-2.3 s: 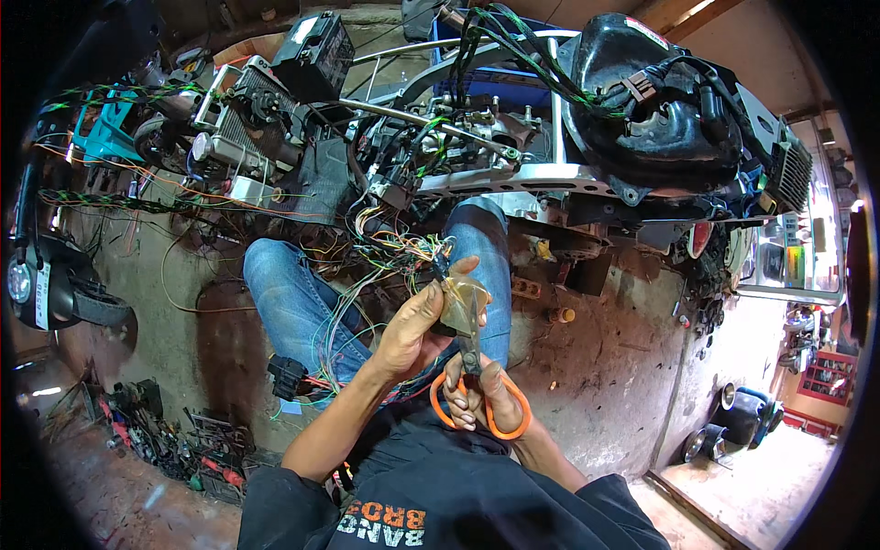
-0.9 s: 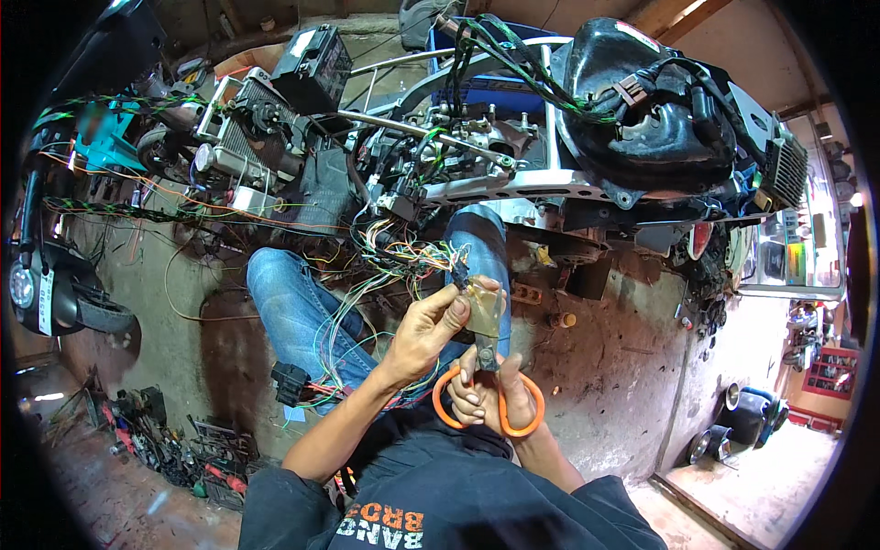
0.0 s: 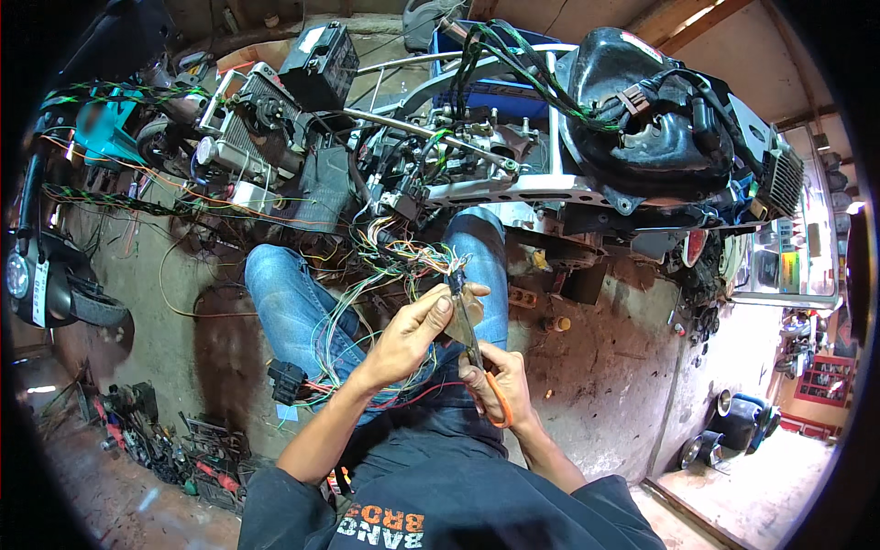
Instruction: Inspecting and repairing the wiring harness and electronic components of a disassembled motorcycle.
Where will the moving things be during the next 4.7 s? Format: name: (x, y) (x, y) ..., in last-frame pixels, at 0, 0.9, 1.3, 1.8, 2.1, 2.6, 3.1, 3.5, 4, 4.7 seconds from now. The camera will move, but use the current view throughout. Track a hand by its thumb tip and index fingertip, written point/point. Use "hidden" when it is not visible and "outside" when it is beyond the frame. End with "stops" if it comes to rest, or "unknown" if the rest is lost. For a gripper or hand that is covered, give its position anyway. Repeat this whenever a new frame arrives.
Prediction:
orange-handled scissors: (481, 374) (515, 426) (513, 426) stops
yellowish plastic connector sleeve: (465, 316) (459, 314) (476, 316) (480, 329) (546, 356) hidden hidden hidden hidden hidden
multicolored wiring harness with black connector: (435, 261) (434, 259) (443, 262) (447, 273) (438, 272) (429, 278) (416, 279) (427, 286) stops
left hand: (453, 302)/(479, 297) (447, 292)/(478, 282) (462, 298)/(484, 278) (465, 321)/(485, 294) (445, 316)/(465, 303) (455, 313)/(434, 308) (407, 299)/(424, 312) (418, 320)/(427, 327) (422, 301)/(442, 315) (429, 314)/(443, 317)
right hand: (453, 372)/(464, 373) (508, 425)/(517, 420) (497, 431)/(503, 423) (482, 341)/(494, 327) (536, 347)/(540, 345) (480, 324)/(470, 314) (439, 306)/(422, 318) (439, 317)/(426, 307) (449, 322)/(448, 314) (533, 320)/(531, 327)

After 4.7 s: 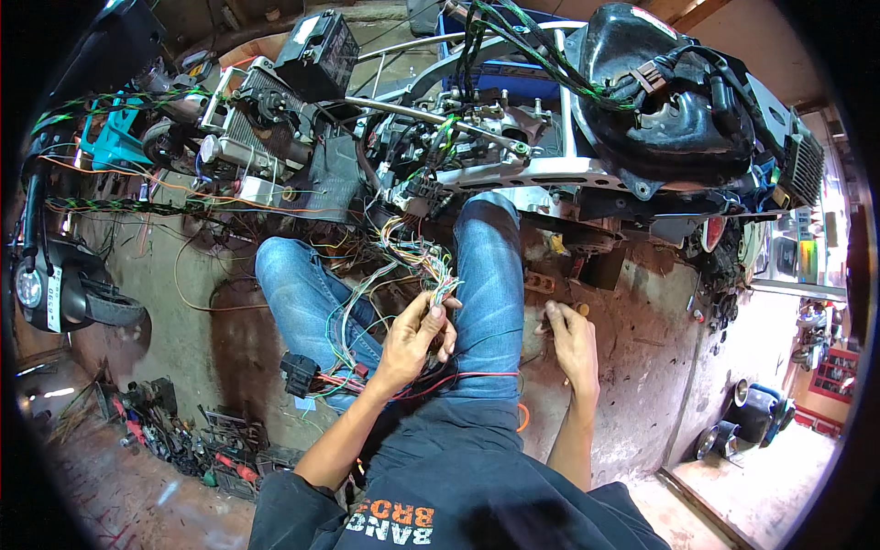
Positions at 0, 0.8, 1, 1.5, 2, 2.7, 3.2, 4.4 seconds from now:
multicolored wiring harness with black connector: (435, 271) (470, 258) (468, 254) (475, 257) (468, 276) (446, 284) (450, 277) (436, 266)
left hand: (441, 304)/(457, 307) (477, 342)/(491, 310) (365, 284)/(356, 258) (363, 283)/(355, 298) (311, 380)/(302, 403) (471, 462)/(470, 451) (438, 367)/(416, 394) (365, 310)/(380, 294)
right hand: (550, 309)/(548, 315) (510, 294)/(498, 300) (565, 262)/(547, 271) (585, 248)/(570, 255) (576, 255)/(566, 256) (516, 309)/(506, 311) (446, 339)/(432, 342) (521, 266)/(522, 252)

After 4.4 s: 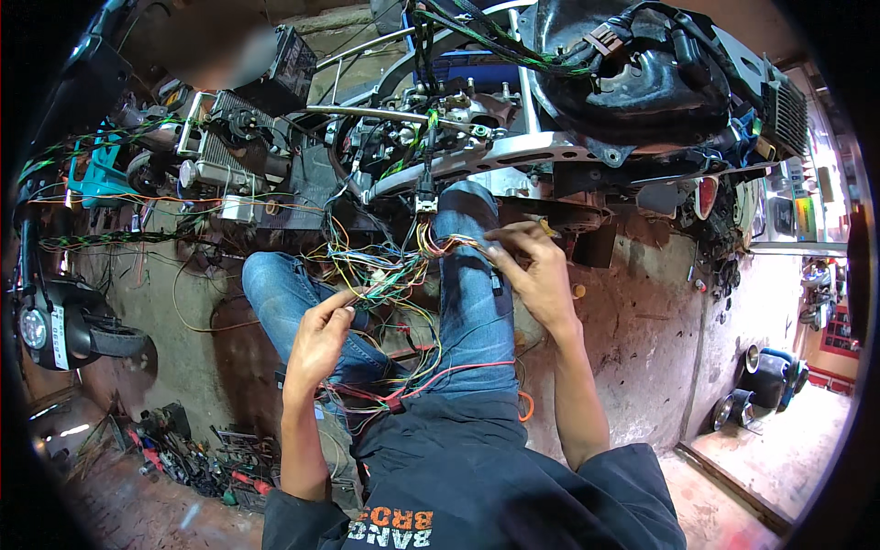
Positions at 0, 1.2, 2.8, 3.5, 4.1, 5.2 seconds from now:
multicolored wiring harness with black connector: (413, 261) (419, 271) (409, 285) (413, 285) (411, 286) (415, 276)
left hand: (349, 312)/(362, 296) (345, 286)/(340, 270) (305, 291)/(309, 271) (397, 357)/(445, 389) (399, 363)/(455, 377) (378, 351)/(436, 367)
right hand: (498, 251)/(499, 237) (470, 265)/(460, 275) (456, 277)/(435, 286) (438, 292)/(431, 290) (430, 287)/(428, 285) (452, 282)/(441, 278)

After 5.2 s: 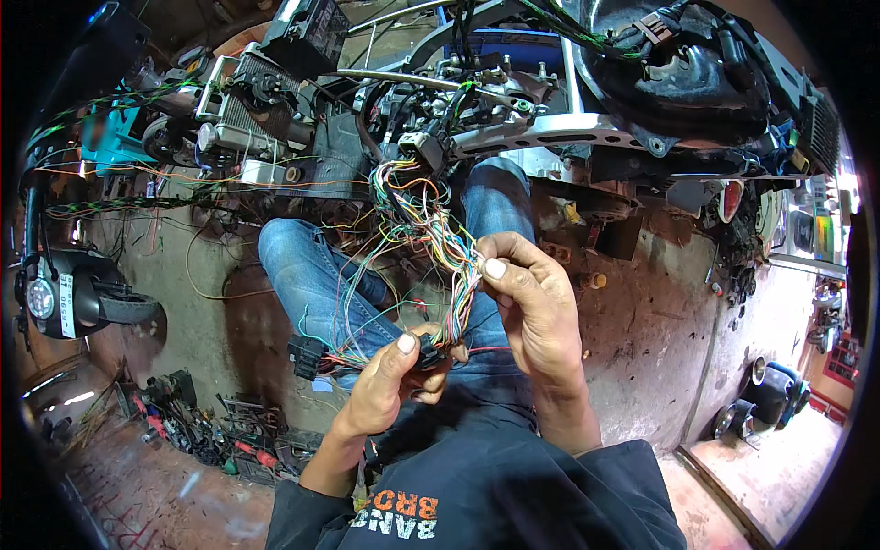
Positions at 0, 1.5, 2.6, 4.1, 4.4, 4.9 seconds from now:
left hand: (403, 328)/(461, 349) (400, 300)/(458, 343) (405, 280)/(437, 343) (402, 293)/(450, 348) (404, 299)/(460, 351) (405, 308)/(459, 349)
right hand: (489, 261)/(476, 256) (463, 294)/(465, 272) (457, 348)/(459, 325) (467, 370)/(477, 356) (471, 375)/(481, 361) (468, 377)/(484, 364)

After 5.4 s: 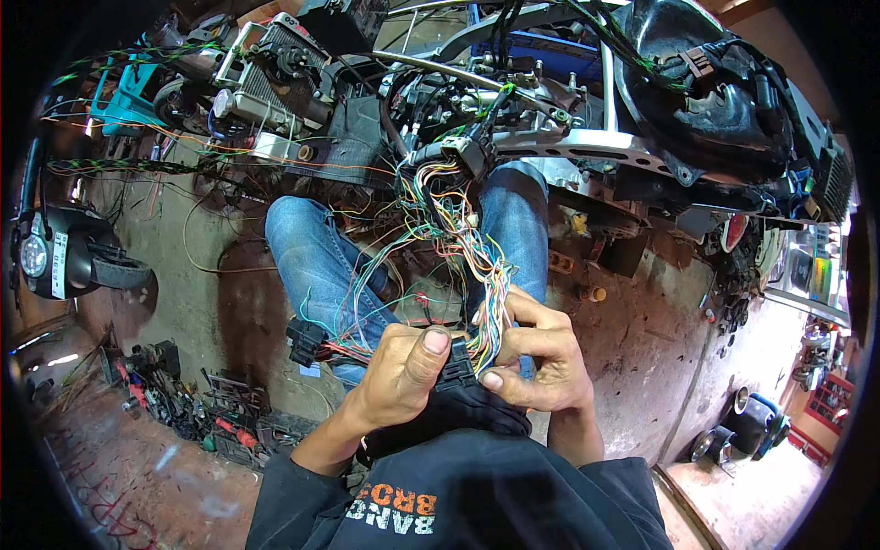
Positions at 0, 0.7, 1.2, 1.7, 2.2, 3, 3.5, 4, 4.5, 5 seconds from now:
multicolored wiring harness with black connector: (476, 254) (454, 253) (456, 239) (477, 234) (464, 232) (453, 222) (424, 220) (466, 205) (509, 211) (456, 247)
left hand: (439, 331)/(436, 367) (428, 320)/(427, 319) (418, 303)/(424, 308) (479, 307)/(475, 296) (467, 285)/(482, 278) (474, 253)/(475, 271) (458, 251)/(454, 258) (281, 417)/(281, 416) (310, 402)/(311, 402) (303, 418)/(306, 422)
right hand: (481, 379)/(503, 370) (441, 353)/(459, 338) (444, 338)/(456, 307) (482, 325)/(489, 309) (486, 301)/(507, 262) (484, 270)/(498, 234) (460, 267)/(463, 229) (483, 224)/(500, 180) (554, 216)/(551, 190) (462, 293)/(477, 250)

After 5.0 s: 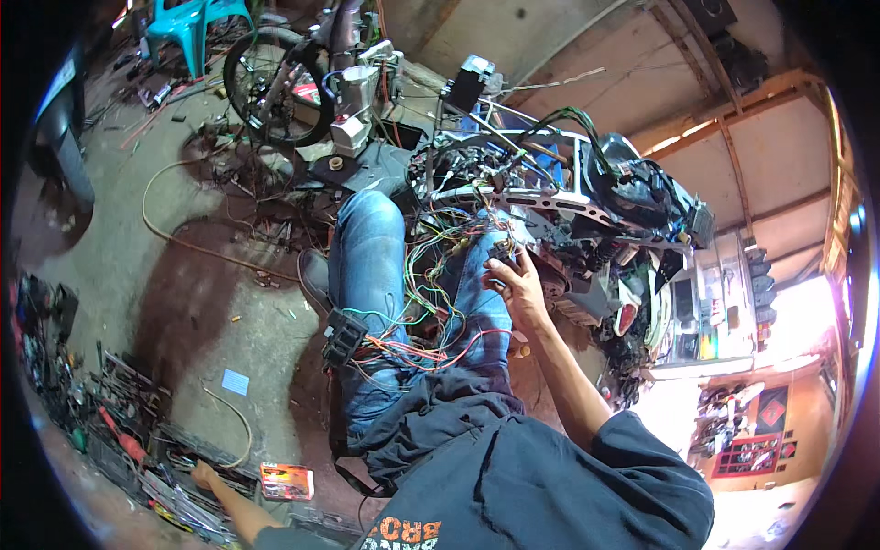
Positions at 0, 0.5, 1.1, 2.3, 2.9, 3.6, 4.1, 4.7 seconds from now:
multicolored wiring harness with black connector: (492, 234) (489, 235) (497, 234) (506, 226) (513, 227) stops
blue-handled screwdriver: hidden (237, 337) (479, 250) (563, 234) (566, 237) (572, 247) stops
left hand: (196, 459)/(197, 467) (253, 353)/(239, 323) (508, 278)/(487, 261) (518, 272)/(496, 247) (526, 281)/(509, 248) stops
right hand: (494, 262)/(499, 243) (488, 270)/(482, 253) (517, 275)/(513, 260) (566, 248)/(553, 245) (567, 244)/(551, 239) (559, 252)/(560, 248) (551, 245)/(569, 244) (544, 241)/(562, 241)

